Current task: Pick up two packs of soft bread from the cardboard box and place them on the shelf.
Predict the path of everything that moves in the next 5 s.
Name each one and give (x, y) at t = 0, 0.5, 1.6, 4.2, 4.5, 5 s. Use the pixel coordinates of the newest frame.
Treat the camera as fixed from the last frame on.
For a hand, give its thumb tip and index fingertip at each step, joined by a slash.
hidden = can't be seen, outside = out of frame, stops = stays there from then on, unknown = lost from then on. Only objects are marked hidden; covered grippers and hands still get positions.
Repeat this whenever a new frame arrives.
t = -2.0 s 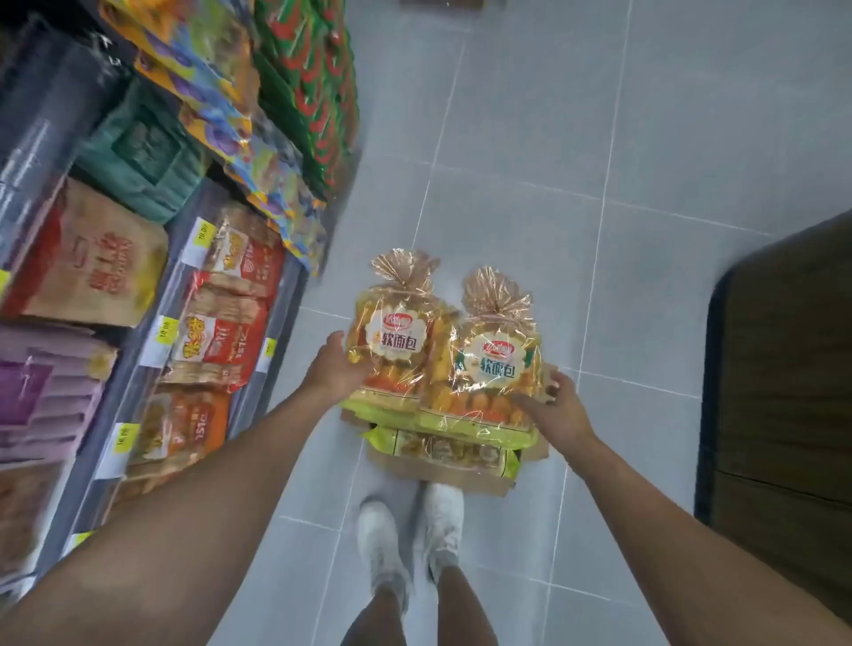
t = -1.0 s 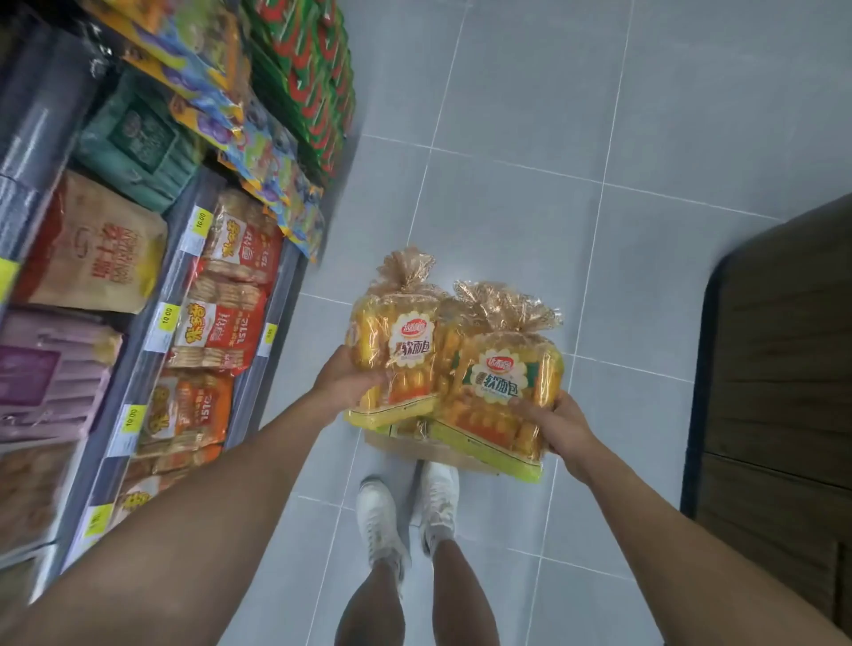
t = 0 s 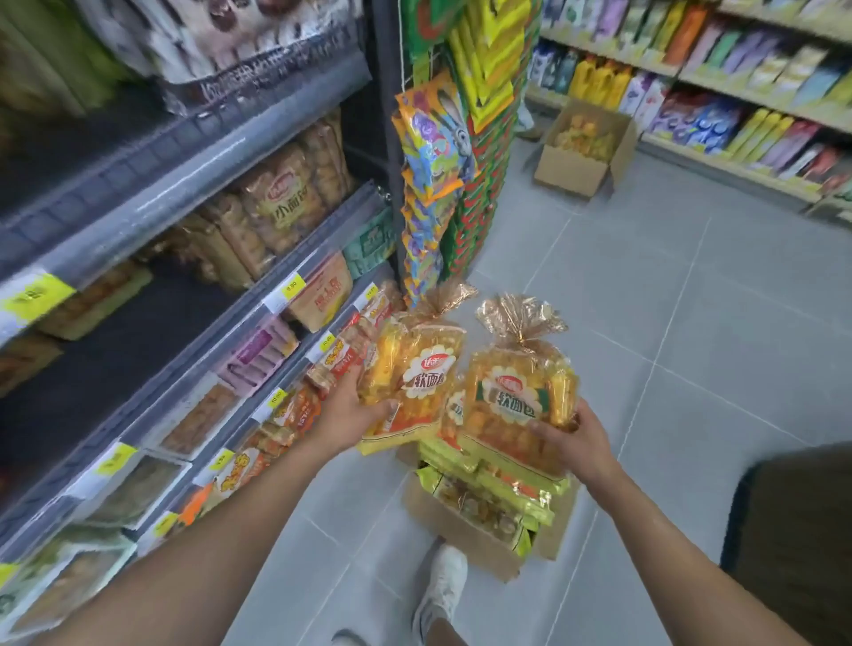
soft bread bag with yellow trim: (415, 377) (70, 470) outside (2, 559) (27, 529) (15, 456)
soft bread bag with green trim: (516, 404) (323, 397) outside (77, 308) (85, 301) (85, 301)
left hand: (400, 398)/(368, 366) (100, 497)/(63, 472) outside (13, 591)/outside (28, 557)/outside outside
right hand: (528, 424)/(545, 409) (338, 434)/(371, 396) outside (106, 329)/(60, 291) (64, 435)/(56, 428) (58, 404)/(56, 377)

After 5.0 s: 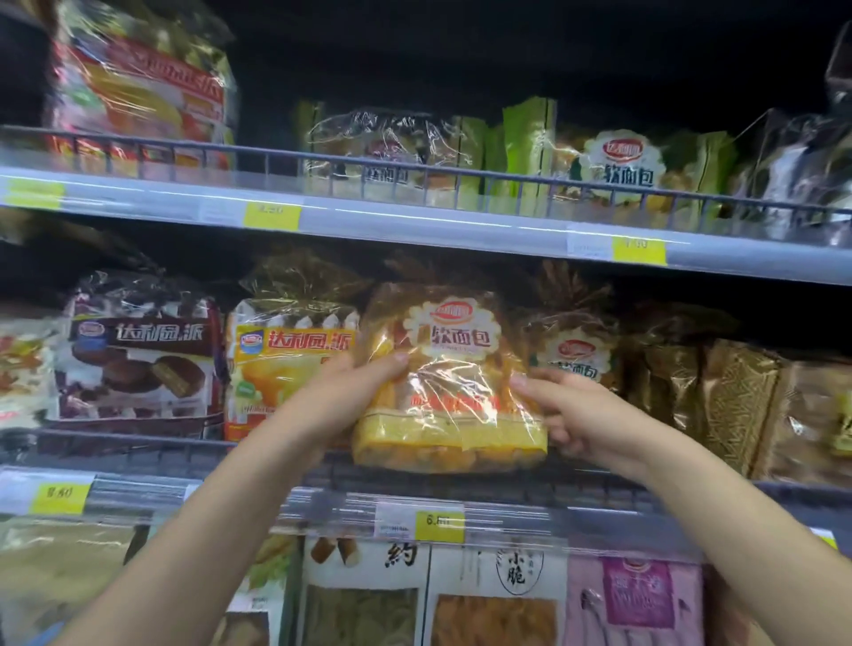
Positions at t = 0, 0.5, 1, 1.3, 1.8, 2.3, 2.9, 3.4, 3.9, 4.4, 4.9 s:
soft bread bag with yellow trim: (447, 377) (447, 366) (438, 368) (426, 368) (405, 339) (427, 364) (425, 363) (419, 360) (433, 367) stops
left hand: (413, 353)/(403, 365) (409, 388)/(383, 352) (379, 404)/(395, 408) (339, 397)/(353, 404) (406, 404)/(417, 410) (389, 418)/(414, 370) (390, 407)/(430, 336) (398, 400)/(427, 340) (477, 424)/(482, 365) outside unknown
right hand: (510, 377)/(511, 374) (485, 390)/(496, 385) (460, 434)/(457, 426) (462, 436)/(461, 423) (458, 435)/(456, 424) (456, 427)/(457, 378) (463, 430)/(445, 361) (456, 422)/(449, 365) (562, 441)/(570, 390) outside unknown

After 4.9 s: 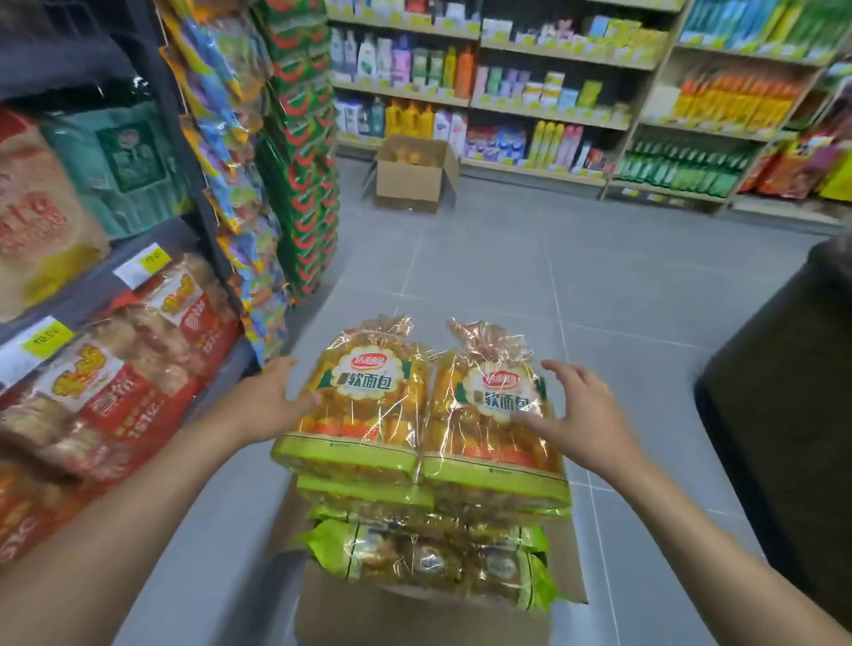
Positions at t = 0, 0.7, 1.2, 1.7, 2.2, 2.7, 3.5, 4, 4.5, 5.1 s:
soft bread bag with green trim: (362, 404) (366, 397) (334, 345) outside hidden hidden hidden hidden hidden hidden
soft bread bag with green trim: (495, 420) (498, 419) (489, 361) (313, 173) outside outside outside outside outside outside
left hand: (324, 396)/(293, 355) (347, 388)/(334, 382) (313, 347)/(295, 314) outside unknown
right hand: (508, 413)/(539, 365) (522, 416)/(535, 417) (520, 362)/(537, 355) (352, 178)/(374, 165) outside unknown

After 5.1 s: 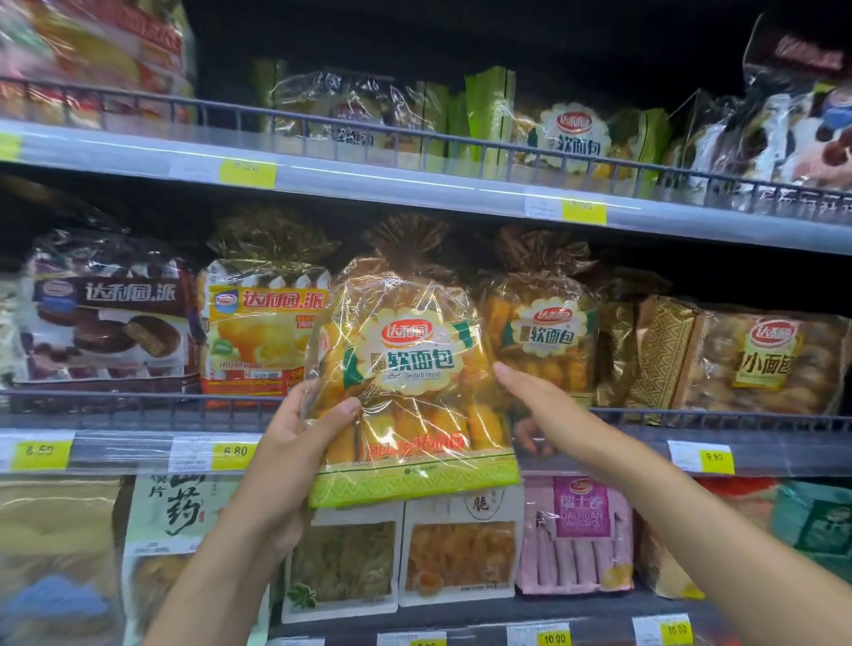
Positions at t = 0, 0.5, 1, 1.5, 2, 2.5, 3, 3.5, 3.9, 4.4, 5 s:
soft bread bag with green trim: (410, 386) (425, 305) (411, 327) (408, 321) (407, 321) (428, 310) stops
left hand: (362, 394)/(341, 363) (390, 298)/(366, 296) (378, 349)/(341, 311) (378, 368)/(403, 327) (381, 369)/(401, 319) (532, 457)/(526, 378) outside outside outside outside outside
right hand: (494, 361)/(481, 374) (473, 307)/(484, 313) (455, 356)/(487, 324) (431, 379)/(427, 364) (423, 378)/(426, 360) (550, 435)/(565, 382) outside unknown

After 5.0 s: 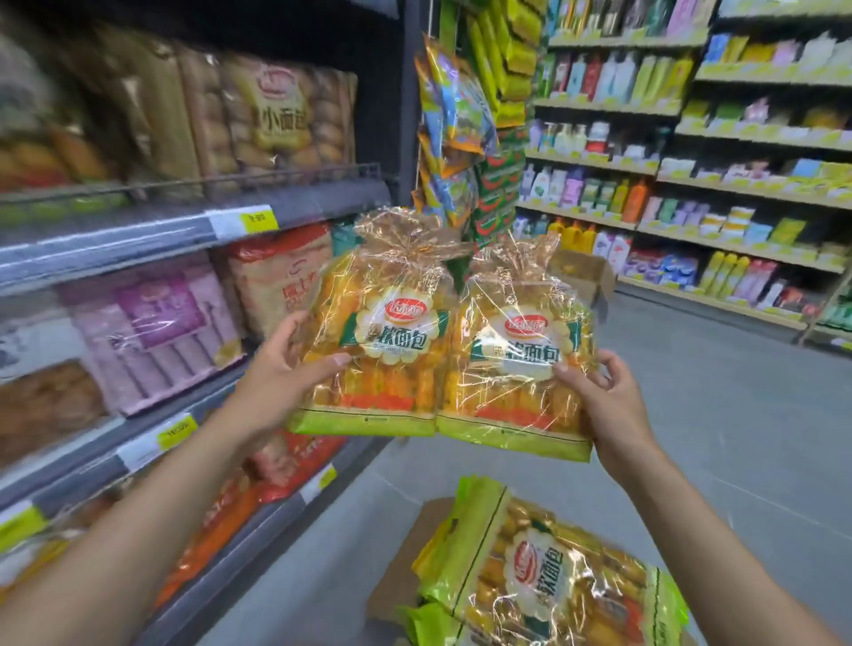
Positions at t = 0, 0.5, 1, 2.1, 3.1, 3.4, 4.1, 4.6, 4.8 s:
soft bread bag with green trim: (379, 333) outside outside outside outside outside outside outside outside
soft bread bag with green trim: (519, 353) (204, 222) outside outside outside outside outside stops
left hand: (352, 352)/(324, 305) outside outside unknown
right hand: (553, 368)/(570, 356) (287, 235)/(325, 222) (94, 199)/(119, 178) outside/(47, 30) outside/(48, 58) (38, 106)/(95, 101) outside outside outside

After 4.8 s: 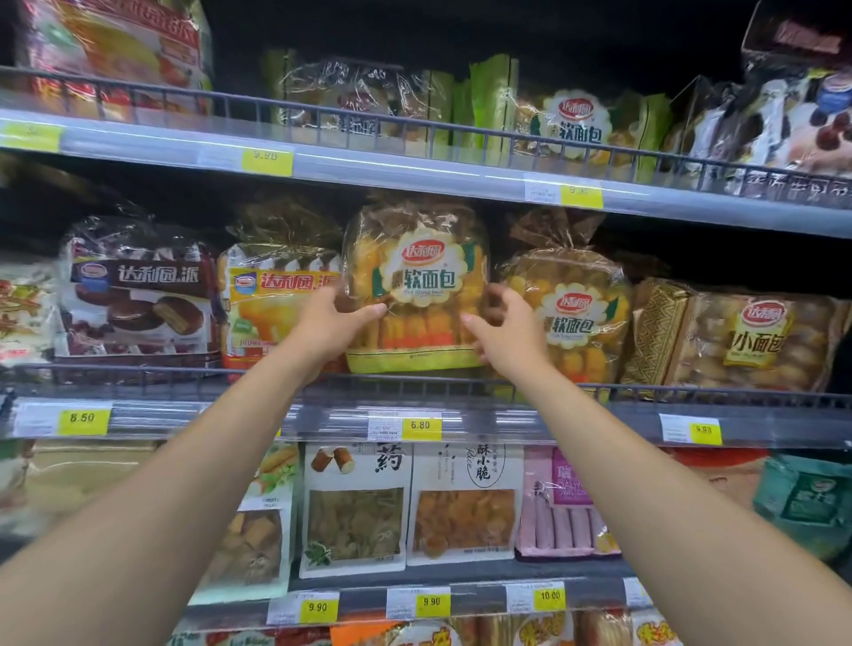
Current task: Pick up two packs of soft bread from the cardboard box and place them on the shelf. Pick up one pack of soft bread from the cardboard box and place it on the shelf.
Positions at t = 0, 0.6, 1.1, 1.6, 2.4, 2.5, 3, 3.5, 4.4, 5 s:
soft bread bag with green trim: (417, 286) (430, 306) (431, 308) (433, 310) (434, 310) (434, 310) (434, 314) hidden hidden hidden
soft bread bag with green trim: (570, 313) (570, 313) (569, 312) (560, 316) (560, 313) (560, 312) (548, 319) (548, 319) hidden hidden
left hand: (384, 300)/(370, 289) (418, 365)/(402, 278) (423, 359)/(408, 275) (428, 354)/(410, 278) (427, 354)/(411, 276) (426, 355)/(411, 278) (491, 396)/(468, 322) outside outside outside
right hand: (465, 310)/(490, 281) (436, 360)/(453, 295) (497, 332)/(519, 287) (496, 331)/(577, 283) (497, 333)/(575, 283) (499, 333)/(575, 284) (578, 395)/(637, 333) outside unknown

